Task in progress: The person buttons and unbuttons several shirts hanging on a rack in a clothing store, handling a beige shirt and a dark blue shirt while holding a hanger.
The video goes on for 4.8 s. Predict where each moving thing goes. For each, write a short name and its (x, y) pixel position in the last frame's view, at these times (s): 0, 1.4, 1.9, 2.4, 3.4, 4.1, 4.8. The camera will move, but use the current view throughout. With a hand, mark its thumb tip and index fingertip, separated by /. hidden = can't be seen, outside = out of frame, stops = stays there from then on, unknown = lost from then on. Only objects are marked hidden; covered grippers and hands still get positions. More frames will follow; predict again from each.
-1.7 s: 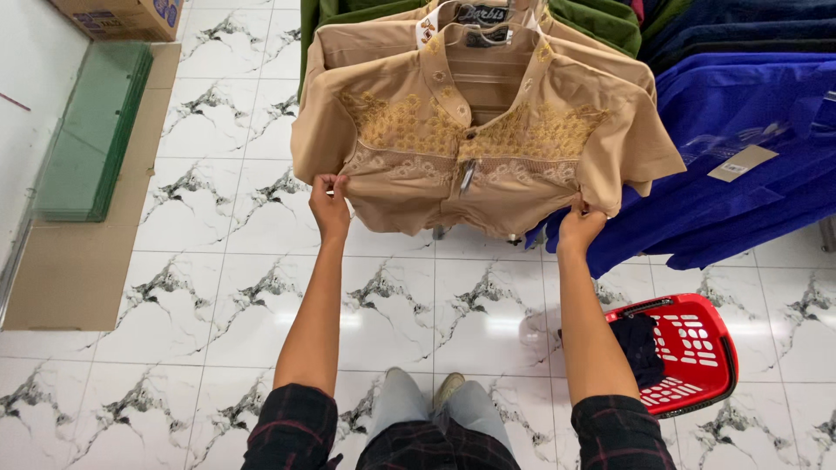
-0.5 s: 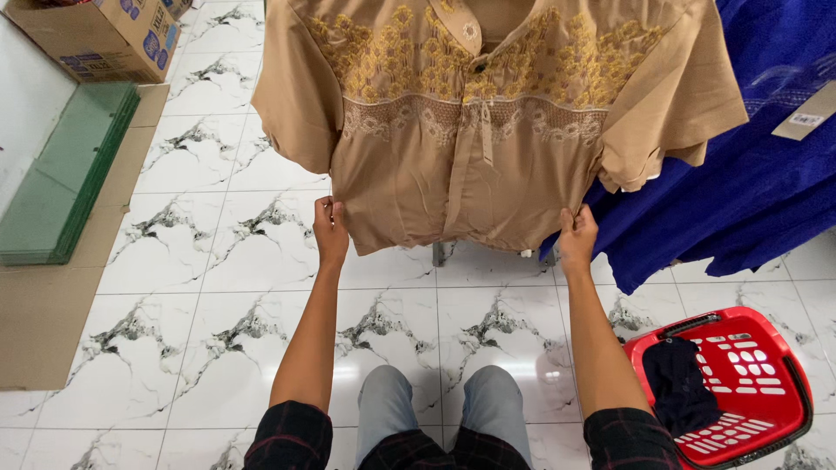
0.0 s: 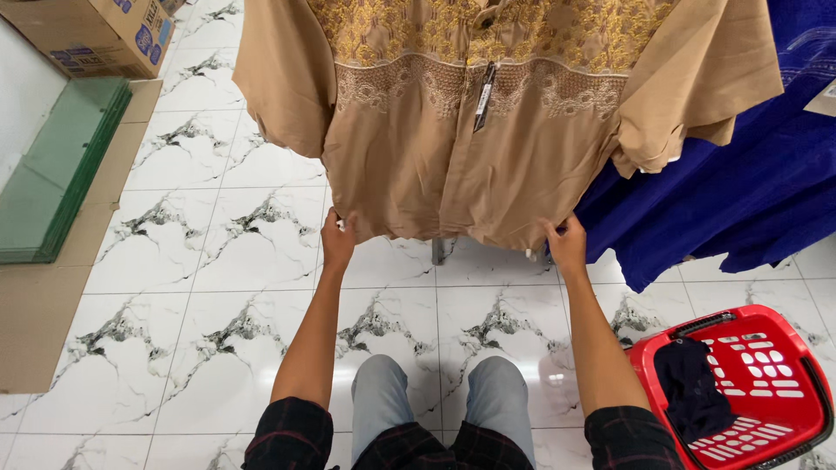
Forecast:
left hand: (346, 211)/(349, 215) (404, 410)/(408, 409) (447, 442)/(445, 445) (430, 418)/(432, 422) (472, 291)/(475, 298) outside outside
right hand: (549, 216)/(554, 211) (500, 429)/(499, 420) unknown

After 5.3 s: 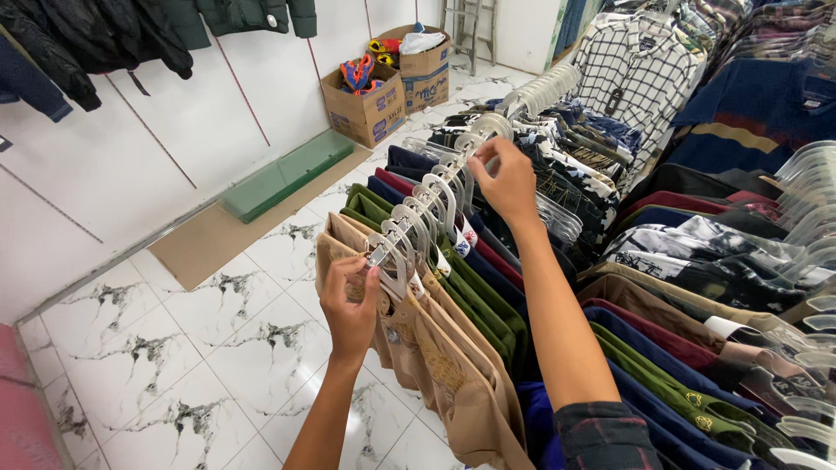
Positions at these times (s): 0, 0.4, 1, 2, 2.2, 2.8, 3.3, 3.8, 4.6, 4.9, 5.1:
right hand: (475, 158)/(485, 156) (465, 162)/(467, 163) (467, 159)/(476, 149) (459, 177)/(466, 173) (440, 190)/(446, 187) (457, 178)/(461, 175) (425, 201)/(431, 198) (438, 190)/(444, 187) (427, 198)/(430, 194) (401, 221)/(413, 216) (409, 218)/(421, 215)

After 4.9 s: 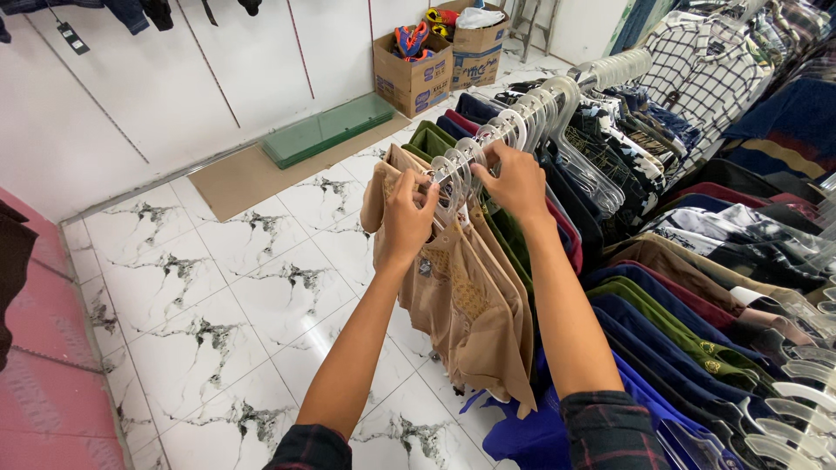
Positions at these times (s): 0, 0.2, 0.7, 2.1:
right hand: (473, 160)/(483, 158) (478, 160)/(489, 160) (473, 160)/(486, 154) (463, 179)/(477, 181)

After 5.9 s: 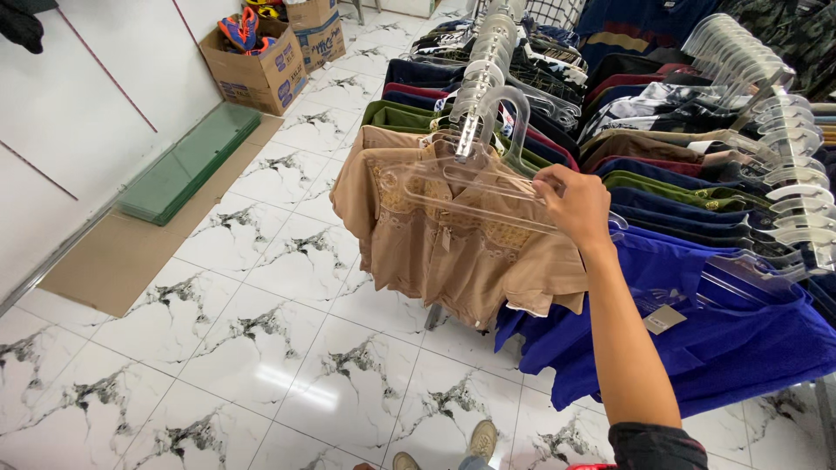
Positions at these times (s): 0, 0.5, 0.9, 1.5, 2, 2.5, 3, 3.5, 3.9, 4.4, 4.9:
clear plastic hanger: (494, 187) (473, 189) (466, 193) (471, 205) stops
dark blue shirt with blue embroidery: hidden hidden hidden outside outside outside outside outside outside (542, 425) (453, 401)
right hand: (538, 186)/(536, 181) (514, 186)/(514, 181) (527, 243)/(540, 227) outside outside outside outside outside outside (553, 435)/(565, 443) (444, 406)/(456, 413)

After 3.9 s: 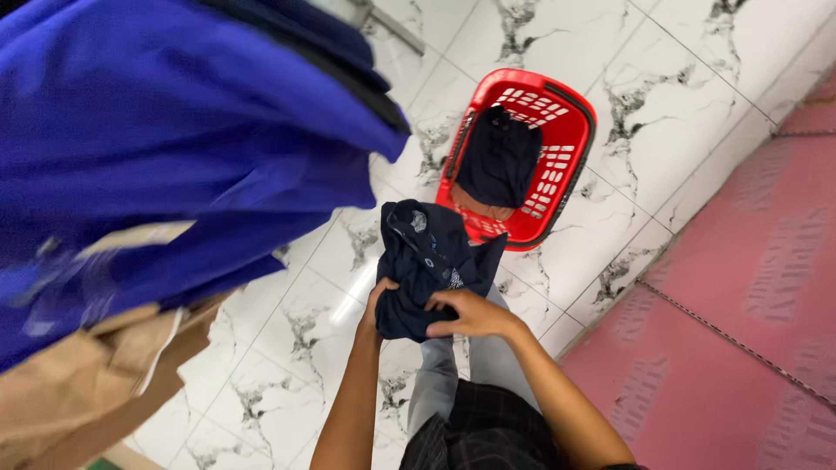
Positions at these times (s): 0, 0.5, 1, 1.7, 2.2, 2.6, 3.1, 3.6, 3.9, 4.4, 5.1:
dark blue shirt with blue embroidery: (428, 268) (277, 416) outside outside outside outside outside outside outside outside outside
left hand: (403, 282)/(410, 280) (265, 430)/(264, 394) outside outside outside outside outside outside outside outside outside
right hand: (428, 336)/(427, 314) (289, 414)/(299, 410) outside outside outside outside outside outside outside outside outside

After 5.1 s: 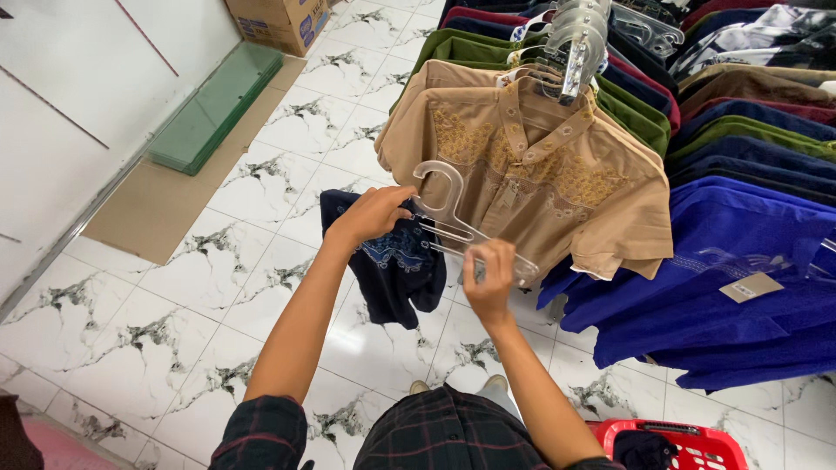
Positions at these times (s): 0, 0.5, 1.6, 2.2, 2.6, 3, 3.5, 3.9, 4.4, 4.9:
clear plastic hanger: (447, 225) (435, 234) (487, 199) (490, 206) (527, 162) (549, 117) (545, 125) stops
dark blue shirt with blue embroidery: (392, 258) (398, 256) (464, 250) (465, 256) (501, 245) (522, 216) (517, 193) (513, 203) (513, 199) (518, 196)
left hand: (405, 215)/(424, 200) (396, 218)/(417, 197) (454, 206)/(453, 194) (458, 213)/(464, 189) (485, 162)/(476, 156) (512, 122)/(501, 111) (476, 186)/(472, 171) (500, 205)/(502, 199) (506, 209)/(503, 204) (514, 203)/(511, 195)
right hand: (463, 251)/(463, 245) (469, 235)/(461, 231) (458, 257)/(472, 256) (511, 235)/(518, 219) (552, 195)/(565, 197) (576, 156)/(587, 151) (557, 213)/(585, 195) (510, 228)/(516, 225) (513, 209)/(528, 204) (536, 209)/(547, 220)

